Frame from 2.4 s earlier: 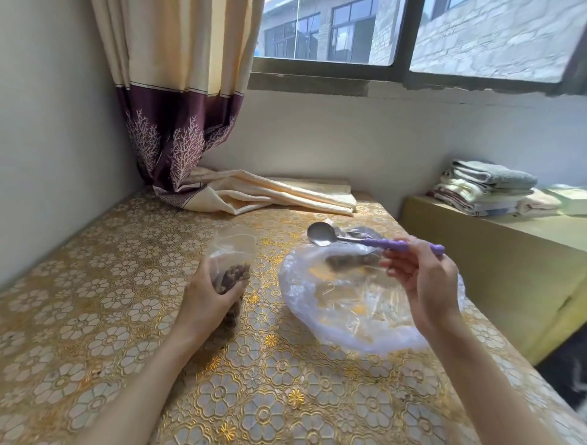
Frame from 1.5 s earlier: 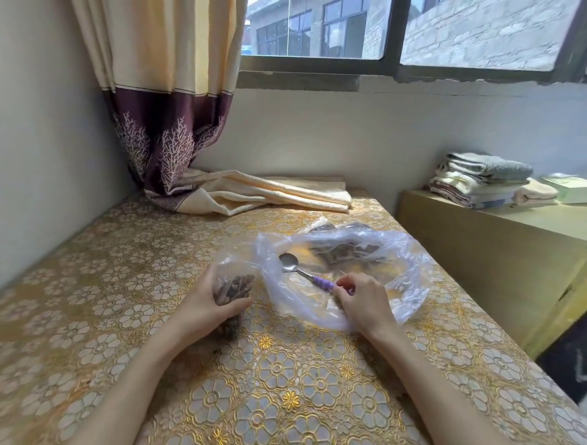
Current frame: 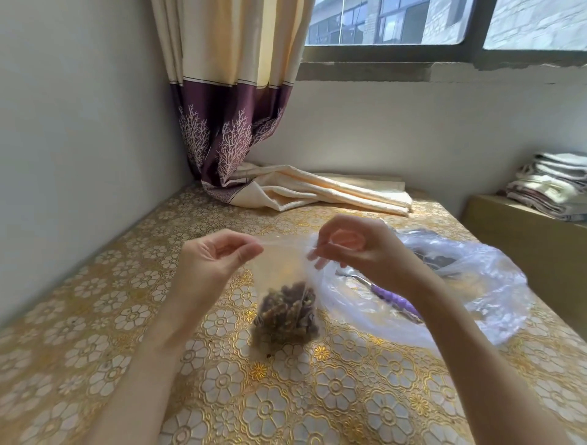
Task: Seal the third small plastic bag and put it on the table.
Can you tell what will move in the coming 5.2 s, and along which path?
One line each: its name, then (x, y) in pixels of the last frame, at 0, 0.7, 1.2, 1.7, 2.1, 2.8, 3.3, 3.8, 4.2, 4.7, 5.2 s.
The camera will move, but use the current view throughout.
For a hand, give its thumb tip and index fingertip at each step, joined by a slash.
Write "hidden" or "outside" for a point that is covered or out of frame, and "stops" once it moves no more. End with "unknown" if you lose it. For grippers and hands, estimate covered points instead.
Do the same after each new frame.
small zip bag of brown dried pieces: (285, 298) (285, 266) (282, 283) (289, 287) (290, 287) (292, 289) (291, 290) stops
left hand: (260, 253)/(262, 248) (249, 225)/(251, 227) (250, 241)/(254, 241) (258, 248)/(259, 245) (260, 245)/(261, 247) (266, 249)/(273, 251) (274, 253)/(277, 255) (281, 254)/(282, 257) (287, 256)/(289, 256) (289, 255)/(288, 253) (284, 262)/(278, 261)
right hand: (315, 250)/(318, 249) (322, 229)/(316, 229) (312, 238)/(305, 242) (326, 242)/(318, 240) (323, 244)/(319, 245) (316, 248)/(314, 249) (308, 251)/(308, 251) (299, 254)/(299, 253) (293, 257)/(291, 255) (291, 257)/(289, 256) (305, 254)/(306, 255)

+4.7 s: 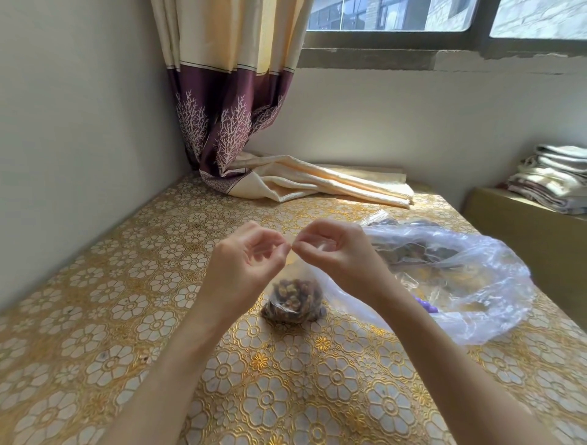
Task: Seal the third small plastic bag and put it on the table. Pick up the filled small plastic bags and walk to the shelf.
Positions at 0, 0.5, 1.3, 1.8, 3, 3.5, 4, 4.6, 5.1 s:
small zip bag of brown dried pieces: (293, 284) (293, 283) (293, 271) (280, 255) (281, 262) (288, 231) (338, 231) outside hidden
small zip bag of green herb mix: (413, 254) (413, 254) (413, 254) (378, 224) (410, 188) (459, 170) outside hidden hidden
left hand: (290, 244)/(289, 242) (285, 251)/(279, 250) (309, 293)/(294, 264) (293, 273)/(277, 251) (285, 263)/(278, 251) (285, 224)/(282, 231) (315, 216)/(334, 226) outside unknown
right hand: (292, 246)/(290, 246) (307, 244)/(308, 244) (384, 201)/(379, 203) (382, 232)/(382, 225) (404, 220)/(380, 223) (448, 191)/(424, 213) outside unknown

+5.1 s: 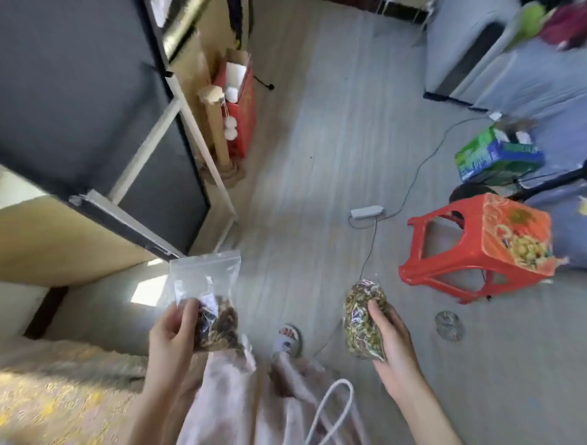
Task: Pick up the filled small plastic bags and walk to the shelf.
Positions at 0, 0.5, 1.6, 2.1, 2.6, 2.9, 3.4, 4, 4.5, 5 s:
small zip bag of brown dried pieces: (207, 306) (285, 194) (383, 2) outside outside outside outside outside outside outside
small zip bag of green herb mix: (366, 319) (415, 223) (467, 34) outside outside outside outside outside outside outside
left hand: (194, 303)/(201, 324) (275, 188)/(283, 196) outside/(379, 4) outside outside outside outside outside outside outside
right hand: (368, 304)/(358, 298) (420, 207)/(414, 206) (473, 20)/(465, 31) outside outside outside outside outside outside outside

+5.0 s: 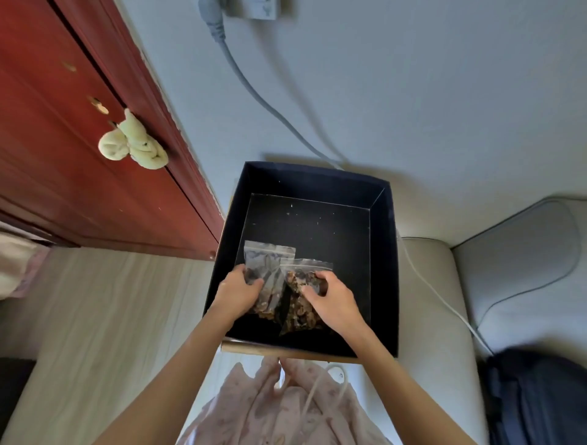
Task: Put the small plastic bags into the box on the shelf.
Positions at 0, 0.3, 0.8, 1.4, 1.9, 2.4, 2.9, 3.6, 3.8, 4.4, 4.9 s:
left hand: (260, 277)/(250, 267) (215, 295)/(226, 288) outside outside outside unknown
right hand: (301, 285)/(314, 270) (319, 272)/(311, 274) (225, 374)/(217, 378) outside outside outside unknown

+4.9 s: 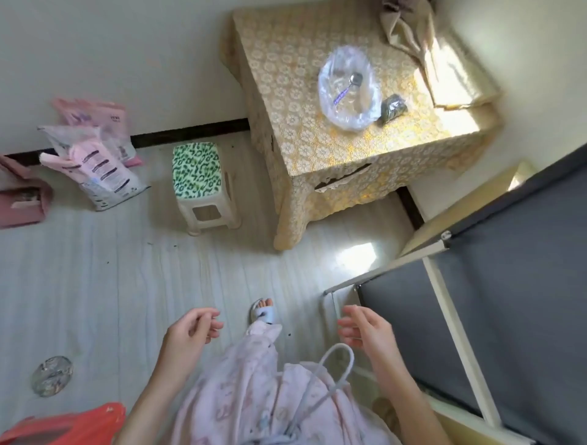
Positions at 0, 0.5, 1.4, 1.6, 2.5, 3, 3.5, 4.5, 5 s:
small zip bag of green herb mix: (393, 108) (393, 108) (395, 107) (395, 108) (364, 187) (287, 277) (182, 442) outside hidden
left hand: (207, 315)/(218, 316) (256, 160)/(267, 160) (310, 78)/(319, 78) (310, 74)/(318, 74) (305, 98)/(310, 101) (312, 149)/(309, 156) (303, 306)/(293, 314) outside unknown
right hand: (348, 310)/(340, 314) (351, 178)/(341, 182) (387, 95)/(395, 114) (387, 98)/(393, 116) (367, 169)/(369, 194) (291, 268)/(291, 282) outside outside unknown

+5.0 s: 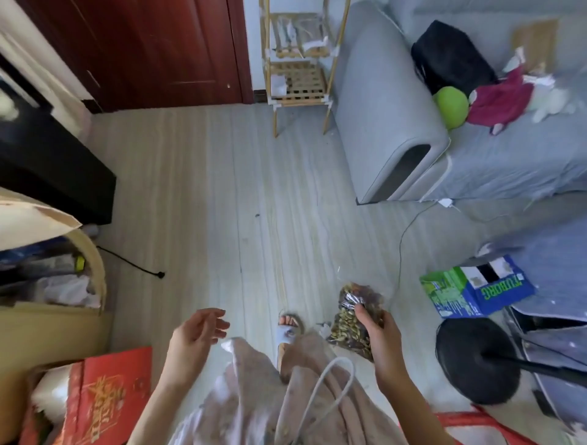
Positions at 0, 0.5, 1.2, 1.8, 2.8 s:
small zip bag of green herb mix: (356, 320) (353, 188) (344, 65) outside outside
left hand: (210, 315)/(224, 316) (227, 184)/(238, 183) (264, 53)/(272, 50) (282, 4)/(290, 1) outside
right hand: (354, 306)/(359, 307) (351, 177)/(358, 184) (341, 57)/(345, 67) outside outside

